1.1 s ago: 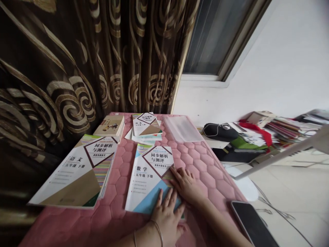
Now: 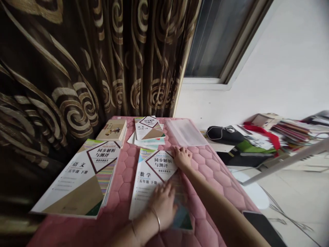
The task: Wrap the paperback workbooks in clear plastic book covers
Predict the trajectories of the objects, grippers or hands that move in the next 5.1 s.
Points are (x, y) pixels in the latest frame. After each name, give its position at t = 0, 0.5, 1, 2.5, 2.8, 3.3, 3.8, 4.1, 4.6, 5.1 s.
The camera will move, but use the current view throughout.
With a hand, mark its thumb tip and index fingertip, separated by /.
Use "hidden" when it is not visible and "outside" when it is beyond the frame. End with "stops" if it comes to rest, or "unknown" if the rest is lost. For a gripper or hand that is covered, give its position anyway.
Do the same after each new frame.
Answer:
blue and white math workbook: (159, 185) (159, 185) (159, 185) (159, 185) (159, 185) (159, 185) (160, 184) (160, 184) (161, 182) (168, 142)
clear plastic book cover: (159, 185) (159, 185) (159, 185) (159, 185) (159, 185) (159, 185) (160, 184) (160, 184) (161, 182) (168, 142)
left hand: (177, 202)/(175, 184) (152, 160)/(155, 151) (145, 157)/(145, 150) (134, 230)/(140, 206) (174, 244)/(177, 216) (167, 233)/(173, 217) (138, 175)/(143, 172) (137, 174)/(144, 172) (137, 177)/(145, 175) (141, 151)/(145, 150)
right hand: (173, 152)/(175, 149) (147, 157)/(151, 150) (163, 158)/(169, 151) outside/(183, 222) (173, 220)/(165, 192) (168, 160)/(166, 151) (176, 183)/(172, 173) (176, 181)/(175, 172) (176, 176)/(172, 175) (188, 157)/(183, 154)

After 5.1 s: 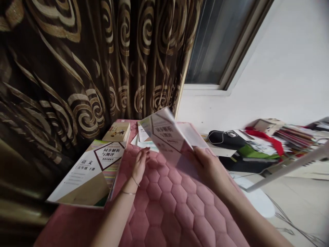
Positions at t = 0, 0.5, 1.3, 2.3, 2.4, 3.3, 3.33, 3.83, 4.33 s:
blue and white math workbook: (169, 142) (164, 179) (165, 184) stops
clear plastic book cover: (169, 142) (164, 179) (165, 184) (165, 184) (165, 184) (164, 180) (164, 180) (164, 179) (164, 182)
left hand: (144, 150)/(148, 149) (137, 170)/(137, 163) (158, 174)/(160, 164) (145, 187)/(143, 174) (141, 198)/(145, 182) (133, 191)/(138, 195) (134, 191)/(138, 195) (136, 186)/(139, 192) (139, 190)/(142, 184)
right hand: (187, 155)/(183, 153) (174, 200)/(164, 195) (171, 209)/(164, 199) (175, 176)/(175, 166) (178, 190)/(174, 178) (189, 195)/(185, 200) (189, 195)/(185, 200) (188, 192)/(185, 197) (184, 188)/(184, 195)

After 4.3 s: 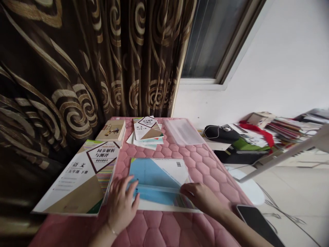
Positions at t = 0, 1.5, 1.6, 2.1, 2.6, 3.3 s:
blue and white math workbook: (162, 183) (161, 186) (163, 191) (165, 201) (166, 201) (165, 197)
clear plastic book cover: (162, 183) (161, 186) (163, 191) (165, 201) (166, 199) (161, 170)
left hand: (135, 193)/(138, 186) (158, 213)/(159, 202) (159, 218)/(160, 208) (156, 244)/(158, 219) (148, 218)/(148, 222) (140, 172)/(135, 177)
right hand: (182, 187)/(182, 194) (178, 225)/(166, 204) (180, 229)/(168, 209) (182, 242)/(171, 222) (181, 229)/(175, 224) (180, 169)/(179, 170)

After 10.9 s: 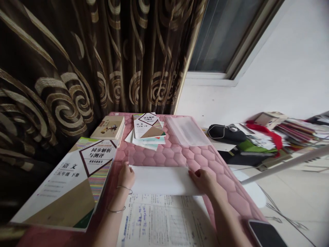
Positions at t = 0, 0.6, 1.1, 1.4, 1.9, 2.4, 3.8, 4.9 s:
clear plastic book cover: (158, 161) (159, 160) (160, 160) (160, 160) (160, 159) (160, 158) stops
left hand: (128, 168)/(129, 163) (131, 168)/(131, 159) (153, 164)/(158, 165) (171, 164)/(175, 165) (175, 161)/(176, 161) (174, 161)/(176, 161) (131, 160)/(130, 160) (130, 168)/(129, 171)
right hand: (190, 171)/(194, 179) (190, 170)/(193, 177) (191, 170)/(194, 171) (192, 172)/(198, 175) (194, 175)/(196, 178) (194, 172)/(195, 175) (193, 163)/(194, 170) (190, 166)/(190, 171)

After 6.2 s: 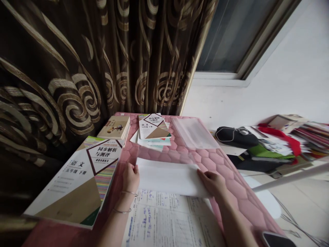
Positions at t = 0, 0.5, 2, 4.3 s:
blue and white math workbook: (170, 197) (170, 196) (170, 195) (169, 190)
right hand: (198, 170)/(202, 181) (199, 170)/(198, 177) (198, 168)/(198, 175) (196, 169)/(201, 180)

